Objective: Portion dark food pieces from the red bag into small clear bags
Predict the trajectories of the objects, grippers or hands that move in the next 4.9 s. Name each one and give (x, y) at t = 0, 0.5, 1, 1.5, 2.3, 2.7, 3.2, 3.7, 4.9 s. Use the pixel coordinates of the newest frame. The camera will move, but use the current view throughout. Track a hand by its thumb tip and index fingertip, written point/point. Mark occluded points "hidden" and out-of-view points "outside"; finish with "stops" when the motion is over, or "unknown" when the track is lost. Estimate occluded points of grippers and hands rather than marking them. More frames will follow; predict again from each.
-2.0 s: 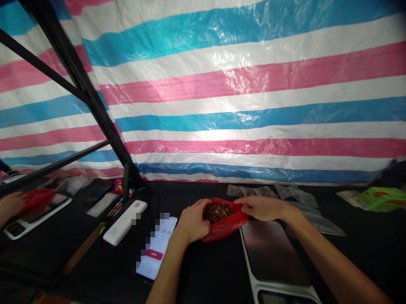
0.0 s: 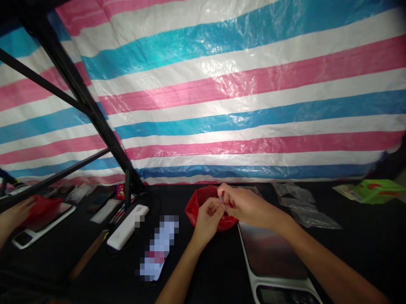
small clear zip bag: (221, 203) (217, 203) (218, 192) (214, 196) (213, 194) (237, 182) (270, 193) stops
small clear zip bag: (252, 191) (252, 191) (252, 191) (252, 191) (252, 191) (252, 191) (252, 191) (247, 185) (214, 197)
left hand: (226, 204)/(224, 206) (217, 199)/(214, 207) (205, 195)/(205, 194) (218, 206)/(214, 192) (216, 202)/(213, 191) (218, 204)/(212, 188) (213, 202)/(217, 194) (214, 201)/(218, 197) (222, 204)/(224, 208)
right hand: (229, 206)/(222, 201) (225, 195)/(221, 189) (223, 195)/(218, 183) (221, 197)/(209, 186) (221, 193)/(213, 189) (249, 173)/(243, 172) (267, 182)/(262, 181) (253, 191)/(244, 186) (219, 205)/(226, 207)

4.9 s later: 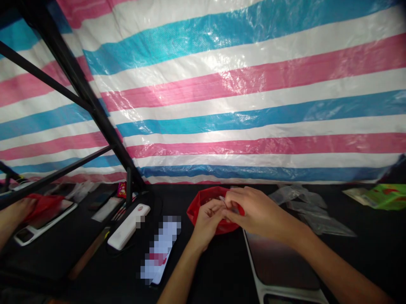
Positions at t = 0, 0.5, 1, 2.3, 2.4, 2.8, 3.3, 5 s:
small clear zip bag: (226, 204) (222, 206) (224, 214) (220, 205) (219, 203) (219, 197) (220, 196) hidden
left hand: (228, 207)/(229, 211) (225, 205)/(224, 210) (225, 211)/(225, 221) (226, 212)/(222, 193) (224, 208)/(220, 193) (224, 208)/(218, 192) (221, 206)/(219, 194) (215, 204)/(219, 200)
right hand: (225, 209)/(233, 211) (225, 208)/(230, 217) (230, 217)/(234, 221) (227, 200)/(218, 200) (227, 199)/(216, 195) (228, 194)/(218, 188) (229, 193)/(219, 188) unknown

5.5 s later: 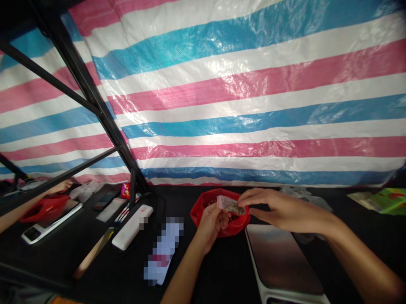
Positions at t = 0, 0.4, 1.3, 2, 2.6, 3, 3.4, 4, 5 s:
small clear zip bag: (230, 205) (231, 204) (229, 210) (223, 209) (228, 198) (223, 200) (220, 199) (226, 202) (269, 196)
left hand: (221, 199)/(227, 210) (222, 202)/(224, 208) (230, 211)/(230, 218) (224, 205)/(225, 211) (224, 206)/(213, 191) (225, 208)/(219, 192) (225, 209)/(218, 191) (223, 209)/(218, 191) (207, 202)/(207, 191)
right hand: (247, 211)/(235, 209) (247, 205)/(235, 206) (235, 214)/(241, 222) (231, 199)/(232, 201) (236, 201)/(226, 188) (231, 202)/(221, 188) (234, 200)/(227, 200) (241, 208)/(236, 207) (287, 191)/(283, 185)

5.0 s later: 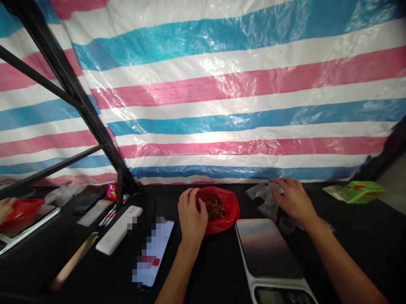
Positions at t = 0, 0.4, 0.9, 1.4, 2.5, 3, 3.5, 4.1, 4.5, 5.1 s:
small clear zip bag: (257, 191) (257, 191) (257, 191) (257, 191) (257, 191) (257, 191) (258, 191) (247, 182) (220, 206) (199, 228)
left hand: (198, 200)/(198, 188) (194, 205)/(189, 193) (201, 201)/(194, 190) (189, 199)/(188, 190) (199, 207)/(207, 199) (215, 219)/(224, 217) (222, 232)/(233, 231) (221, 218)/(232, 213) (225, 211)/(218, 194) (204, 196)/(204, 192)
right hand: (273, 186)/(269, 181) (239, 208)/(231, 201) (236, 200)/(232, 199) (244, 195)/(237, 192) (259, 200)/(252, 199) (256, 201)/(251, 198) (259, 203)/(251, 197) (259, 195)/(247, 186) (234, 219)/(218, 211) (274, 201)/(265, 195)

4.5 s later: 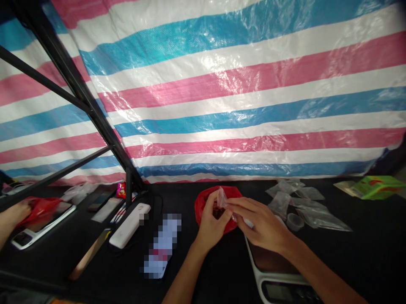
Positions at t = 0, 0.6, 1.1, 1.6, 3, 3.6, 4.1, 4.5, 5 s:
small clear zip bag: (223, 199) (203, 222) (176, 227) (163, 237) (195, 199) (201, 200) (200, 199) stops
small clear plastic cup: (294, 222) (294, 222) (294, 222) (288, 207) (220, 204) (225, 205) (223, 207) (222, 205) (222, 199)
left hand: (230, 207)/(223, 191) (209, 193)/(210, 189) (198, 201)/(199, 189) (204, 194)/(202, 193) (207, 199)/(207, 197) (209, 201)/(211, 198) (209, 199)/(209, 198) (211, 199)/(211, 199) (206, 198)/(198, 184)
right hand: (240, 215)/(224, 207) (281, 197)/(272, 192) (294, 218)/(295, 206) (291, 214)/(292, 201) (220, 212)/(216, 204) (227, 210)/(223, 206) (223, 211)/(217, 206) (220, 210)/(217, 208) (223, 200)/(220, 198)

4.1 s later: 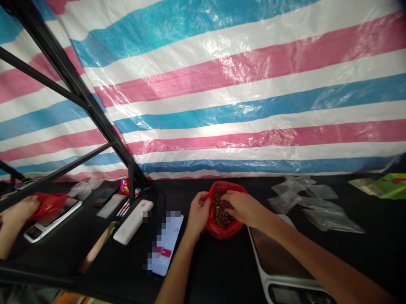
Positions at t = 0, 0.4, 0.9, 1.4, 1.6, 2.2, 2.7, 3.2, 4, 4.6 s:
small clear zip bag: (202, 202) (204, 202) (204, 200) (217, 202) (217, 203) (220, 208) (219, 207) (218, 203) (200, 201) (208, 230)
small clear plastic cup: (227, 205) (226, 203) (226, 197) (226, 201) (224, 202) (224, 206) (224, 203) (224, 200) (230, 208) (233, 213)
left hand: (212, 197)/(212, 195) (214, 197)/(214, 197) (209, 196)/(200, 182) (215, 205)/(216, 187) (217, 208)/(219, 188) (221, 211)/(223, 200) (225, 210)/(224, 198) (222, 206)/(218, 192) (207, 198)/(204, 201) (216, 222)/(207, 225)
right hand: (226, 210)/(221, 204) (224, 209)/(221, 206) (227, 198)/(223, 197) (228, 208)/(221, 205) (225, 210)/(222, 207) (224, 212)/(216, 203) (226, 211)/(222, 204) (225, 207)/(219, 200) unknown

